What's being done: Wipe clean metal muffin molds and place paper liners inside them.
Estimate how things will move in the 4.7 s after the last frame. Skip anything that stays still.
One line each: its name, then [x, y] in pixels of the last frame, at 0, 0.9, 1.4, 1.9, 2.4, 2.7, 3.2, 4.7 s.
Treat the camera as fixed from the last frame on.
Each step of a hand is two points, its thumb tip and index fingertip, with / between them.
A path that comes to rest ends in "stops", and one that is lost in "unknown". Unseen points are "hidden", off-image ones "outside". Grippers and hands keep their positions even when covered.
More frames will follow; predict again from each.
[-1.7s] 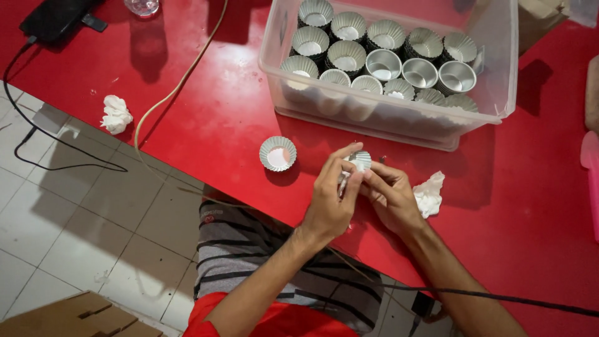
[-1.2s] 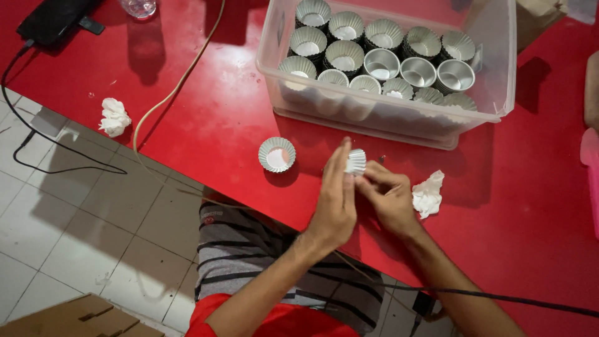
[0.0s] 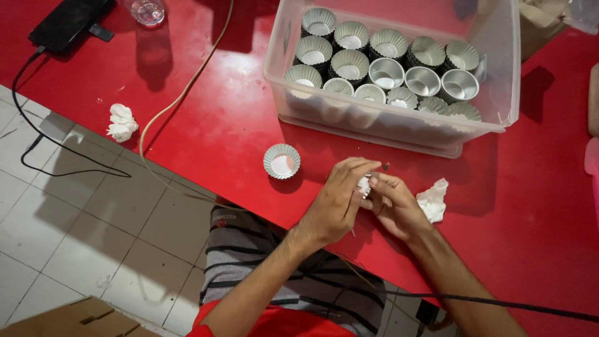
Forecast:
fluted metal muffin mold: [365, 187] [365, 172] [361, 175] [359, 172] [360, 171] [365, 183] [365, 188] [360, 175]
tattered white tissue wad: [363, 183] [358, 175] [357, 174] [352, 173] [353, 172] [363, 180] [364, 182] [353, 172]
left hand: [363, 185]/[379, 160] [361, 180]/[372, 152] [358, 179]/[371, 156] [353, 176]/[369, 152] [355, 177]/[368, 153] [364, 183]/[377, 160] [363, 185]/[377, 162] [357, 178]/[370, 155]

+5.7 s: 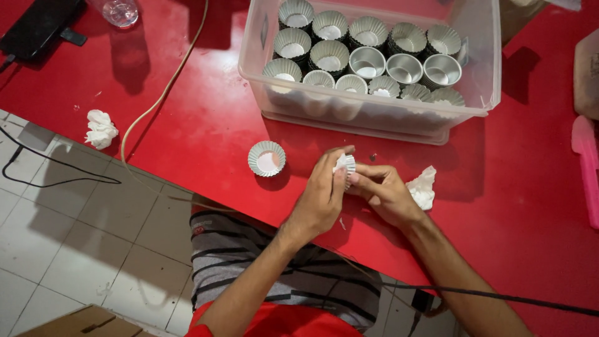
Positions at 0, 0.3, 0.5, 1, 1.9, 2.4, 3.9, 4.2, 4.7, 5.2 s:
fluted metal muffin mold: [348, 169] [356, 183] [349, 166] [349, 168] [356, 180] [357, 181] [359, 180] [350, 165] [343, 169] [342, 168]
tattered white tissue wad: [340, 164] [353, 178] [342, 165] [341, 165] [352, 176] [354, 177] [355, 177] [343, 164] [355, 172] [354, 168]
left hand: [341, 170]/[355, 149] [352, 179]/[367, 157] [344, 171]/[355, 148] [343, 171]/[355, 148] [351, 175]/[365, 155] [353, 177]/[368, 158] [354, 180]/[368, 157] [344, 169]/[356, 146] [352, 180]/[363, 149] [349, 178]/[360, 145]
right hand: [354, 178]/[343, 167] [362, 173]/[349, 167] [352, 176]/[342, 165] [353, 175]/[341, 165] [364, 171]/[351, 166] [364, 172]/[350, 170] [364, 170]/[352, 168] [350, 176]/[340, 166] [352, 172]/[345, 175] [352, 170]/[345, 173]

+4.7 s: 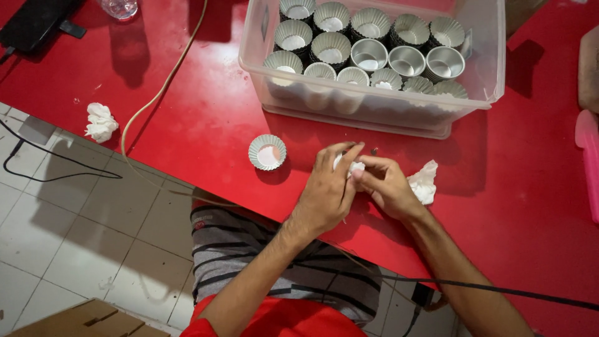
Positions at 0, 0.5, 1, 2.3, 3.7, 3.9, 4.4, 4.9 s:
fluted metal muffin mold: [343, 164] [342, 163] [346, 158] [350, 169] [348, 173] [347, 177] [345, 179] [343, 185]
left hand: [353, 175]/[364, 144] [350, 173]/[361, 140] [348, 170]/[351, 135] [351, 172]/[357, 150] [348, 172]/[360, 153] [343, 169]/[357, 151] [340, 174]/[349, 151] [335, 171]/[355, 154]
right hand: [353, 168]/[345, 171] [353, 165]/[345, 168] [353, 167]/[344, 157] [356, 161]/[347, 163] [353, 166]/[346, 168] [353, 166]/[345, 166] [346, 176]/[346, 171] [345, 178]/[343, 174]

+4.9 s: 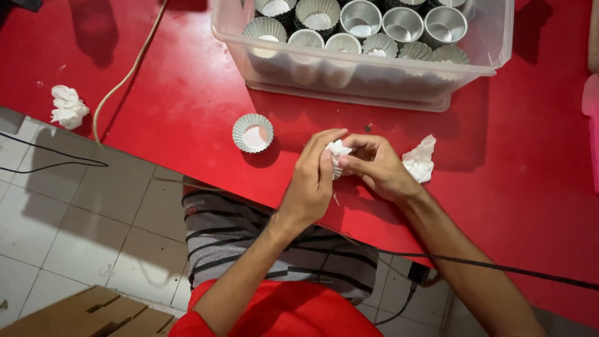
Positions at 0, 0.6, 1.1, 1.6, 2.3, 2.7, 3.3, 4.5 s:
fluted metal muffin mold: [336, 165] [334, 156] [331, 159] [332, 156] [337, 154] [335, 161] [342, 160] [342, 150]
tattered white tissue wad: [338, 150] [341, 161] [339, 163] [335, 162] [337, 166] [330, 164] [337, 162] [329, 157]
left hand: [326, 150]/[347, 130] [333, 161]/[344, 138] [337, 163]/[347, 141] [332, 161]/[344, 136] [334, 164]/[341, 135] [325, 158]/[342, 139] [332, 162]/[346, 134] [324, 155]/[333, 126]
right hand: [337, 157]/[335, 153] [344, 155]/[339, 154] [341, 157]/[337, 153] [345, 164]/[336, 153] [341, 169]/[338, 160] [339, 177]/[337, 167] [352, 157]/[339, 151] [352, 156]/[345, 147]

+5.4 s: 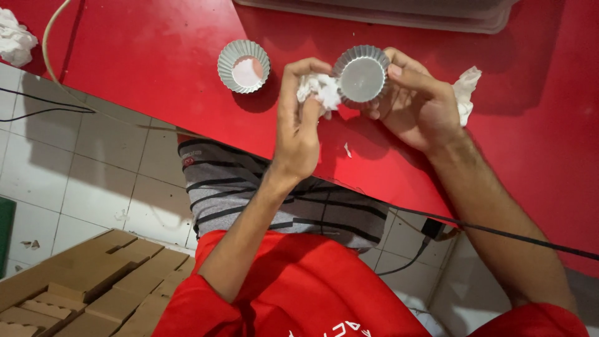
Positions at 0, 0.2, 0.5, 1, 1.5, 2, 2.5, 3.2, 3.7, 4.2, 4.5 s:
fluted metal muffin mold: [361, 77] [361, 76] [357, 74] [352, 78] [357, 83] [363, 84] [354, 114] [358, 98] [359, 110] [383, 71] [389, 70]
tattered white tissue wad: [319, 92] [318, 95] [309, 85] [316, 83] [332, 86] [332, 86] [335, 90] [328, 86] [331, 88] [332, 98] [336, 106]
left hand: [318, 100]/[327, 67] [311, 92]/[326, 70] [322, 91]/[309, 57] [329, 87]/[331, 44] [341, 90]/[353, 46] [340, 90]/[353, 46] [341, 93]/[364, 59] [335, 93]/[357, 61] [336, 91]/[361, 65] [340, 113]/[356, 60] [371, 134]/[349, 59]
right hand: [393, 69]/[384, 73] [393, 71]/[383, 72] [387, 72]/[377, 72] [379, 80]/[367, 82] [379, 78]/[366, 81] [388, 75]/[372, 80] [371, 97]/[360, 104] [380, 84]/[366, 92] [377, 90]/[368, 101] [405, 74]/[393, 68] [408, 73]/[401, 65]

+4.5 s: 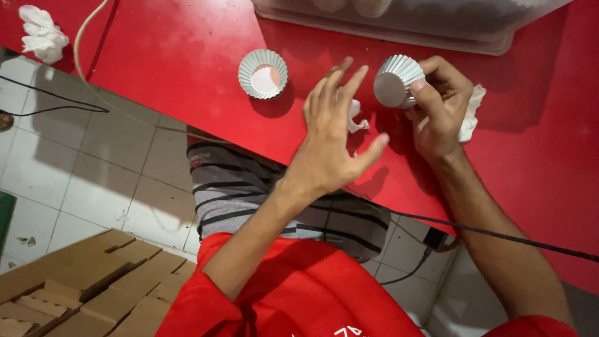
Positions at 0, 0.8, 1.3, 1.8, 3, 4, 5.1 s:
tattered white tissue wad: [352, 114] [352, 114] [351, 107] [337, 112] [337, 112] [368, 98] [386, 87]
crumpled white tissue: [43, 35] [43, 35] [43, 35] [57, 53] [166, 47] stops
left hand: [380, 142]/[362, 70] [365, 126]/[355, 76] [368, 129]/[376, 97] [78, 66]/[64, 41] [342, 144]/[340, 110] [376, 117]/[371, 89] [381, 113]/[384, 88]
right hand: [417, 86]/[410, 78] [423, 85]/[409, 81] [426, 78]/[415, 75] [425, 78]/[411, 73] [426, 77]/[412, 75] [399, 92]/[389, 85] [398, 91]/[397, 85]

